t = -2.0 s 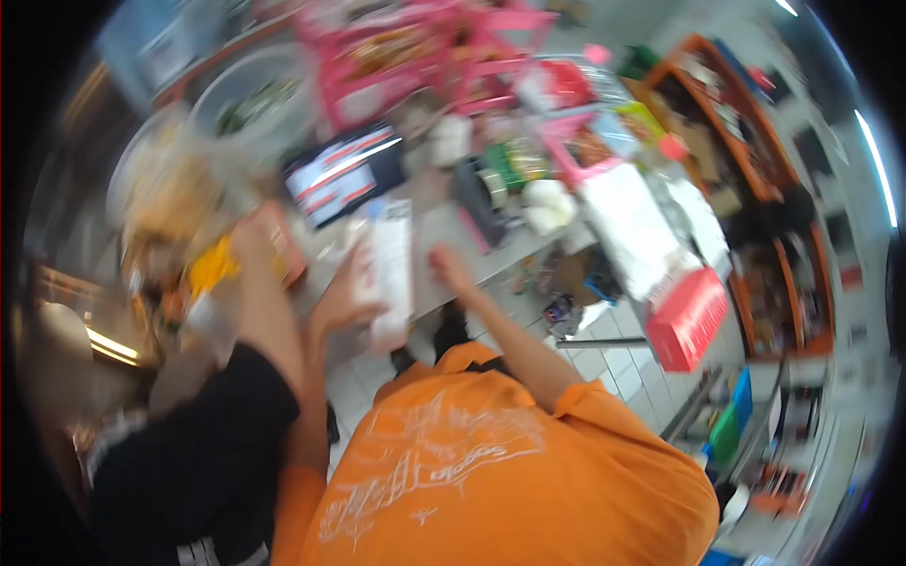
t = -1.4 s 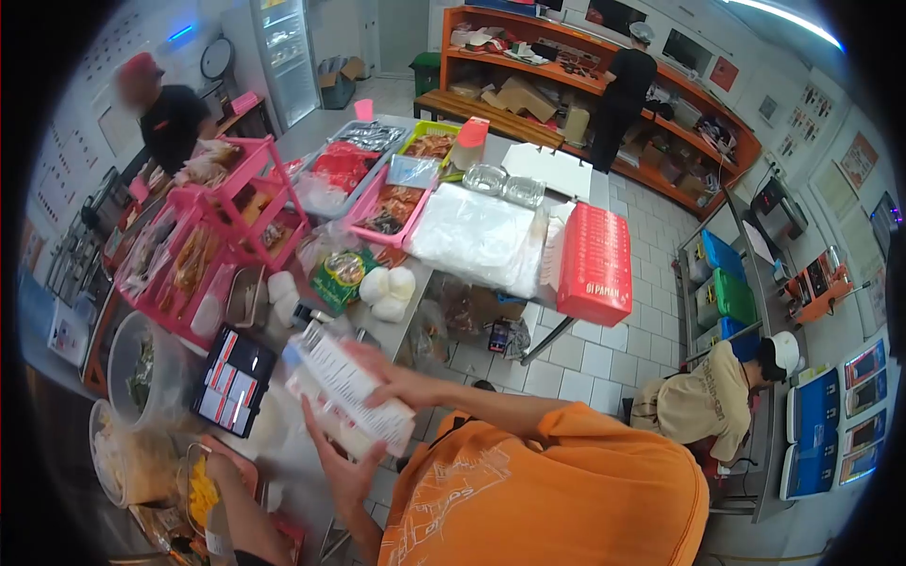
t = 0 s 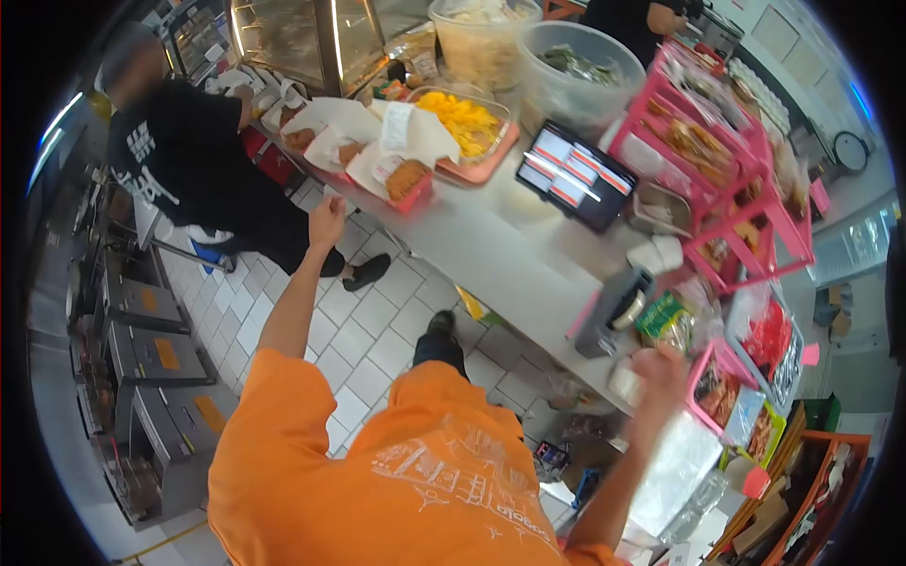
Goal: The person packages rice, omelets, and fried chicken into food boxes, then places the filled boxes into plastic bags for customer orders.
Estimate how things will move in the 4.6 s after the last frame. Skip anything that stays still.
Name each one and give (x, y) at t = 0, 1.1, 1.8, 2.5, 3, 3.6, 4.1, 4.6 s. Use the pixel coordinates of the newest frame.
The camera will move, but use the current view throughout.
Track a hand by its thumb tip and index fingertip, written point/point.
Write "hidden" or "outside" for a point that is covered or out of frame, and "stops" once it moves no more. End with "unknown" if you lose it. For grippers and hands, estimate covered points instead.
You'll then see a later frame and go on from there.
pink pen: (582, 316) (582, 316) (567, 311) (554, 310) (551, 313) (554, 327) (546, 323) (545, 325)
long white order receipt: (396, 127) (528, 276) (545, 279) (545, 277) (545, 277) (544, 279) (544, 280) hidden
left hand: (347, 203)/(343, 201) (497, 262)/(507, 251) (533, 300)/(551, 258) (530, 295)/(550, 258) (531, 299)/(551, 258) stops
right hand: (658, 377)/(661, 359) (523, 295)/(526, 304) (553, 289)/(557, 292) (545, 288)/(550, 286) (549, 290)/(553, 289) (543, 302)/(548, 299) stops

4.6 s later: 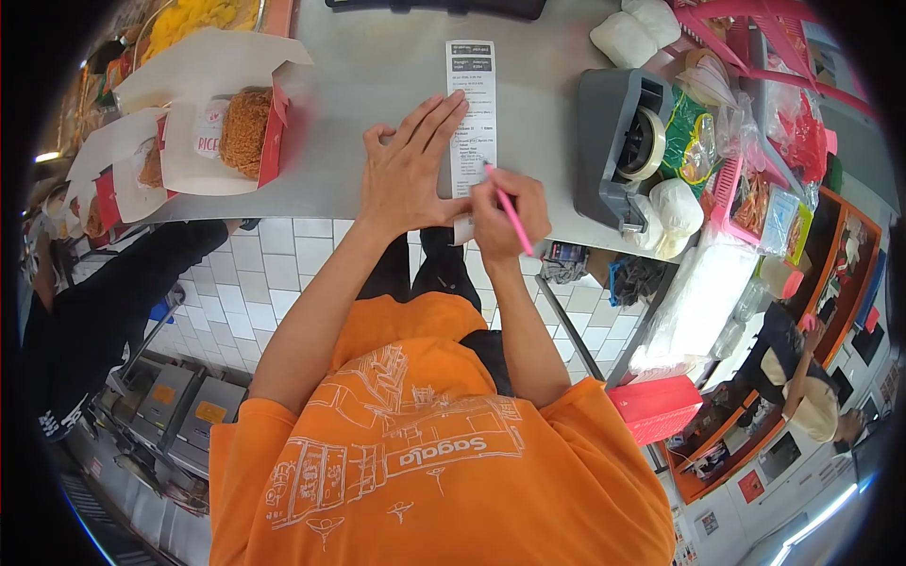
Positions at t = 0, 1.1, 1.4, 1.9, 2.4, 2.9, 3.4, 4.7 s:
pink pen: (508, 209) (557, 155) (484, 86) (509, 90) stops
long white order receipt: hidden (473, 140) (472, 140) (497, 142) stops
paper box of fried chicken and rice: (224, 134) (224, 134) (224, 134) (224, 134) (291, 135) (274, 144) (311, 151) (322, 151)
paper box of fried chicken and rice: (139, 170) (139, 170) (139, 170) (139, 170) (179, 148) (169, 167) (176, 161) (176, 161)
right hand: (487, 179)/(494, 176) (521, 156)/(523, 144) (515, 115)/(517, 89) (332, 190)/(350, 158) (366, 145)/(392, 134) (350, 117)/(362, 114) (372, 124)/(382, 105) (395, 129)/(412, 119)

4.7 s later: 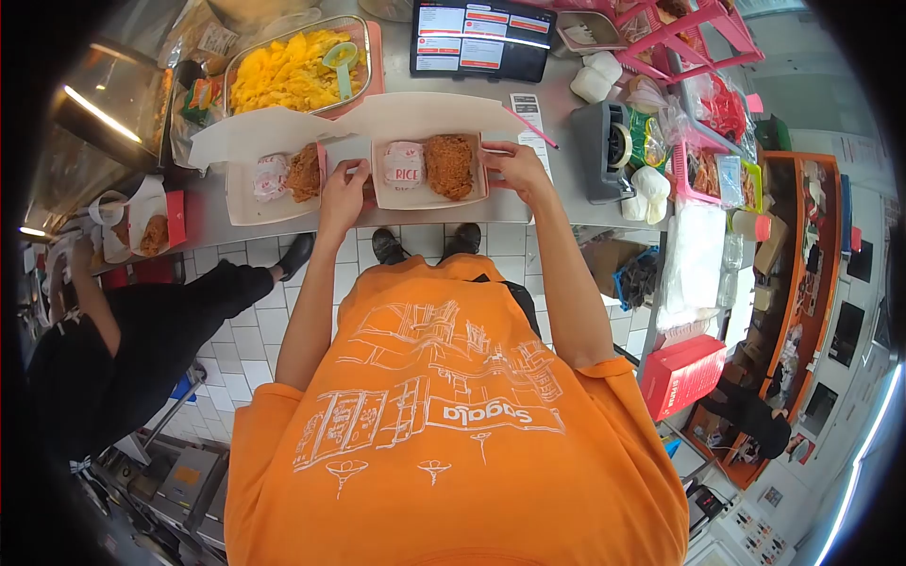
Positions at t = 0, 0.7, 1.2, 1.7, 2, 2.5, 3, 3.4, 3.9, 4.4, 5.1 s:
paper box of fried chicken and rice: (429, 167) (445, 179) (470, 176) (456, 191) (464, 192) (477, 190) (461, 176) (462, 170) (471, 169) stops
left hand: (366, 164)/(361, 162) (377, 174)/(363, 158) (400, 184)/(385, 162) (407, 196)/(403, 168) (410, 187)/(413, 159) (461, 226)/(466, 177) (428, 202)/(470, 176) (465, 206)/(474, 159) (475, 204)/(474, 158) (480, 197)/(477, 152) (484, 195)/(478, 149)
right hand: (483, 150)/(485, 148) (489, 143)/(487, 139) (530, 141)/(545, 129) (504, 190)/(507, 161) (505, 193)/(504, 151) (476, 221)/(474, 170) (497, 167)/(486, 143) (496, 91)/(508, 67) (501, 83)/(512, 64) (501, 91)/(514, 62) (516, 87)/(528, 62)

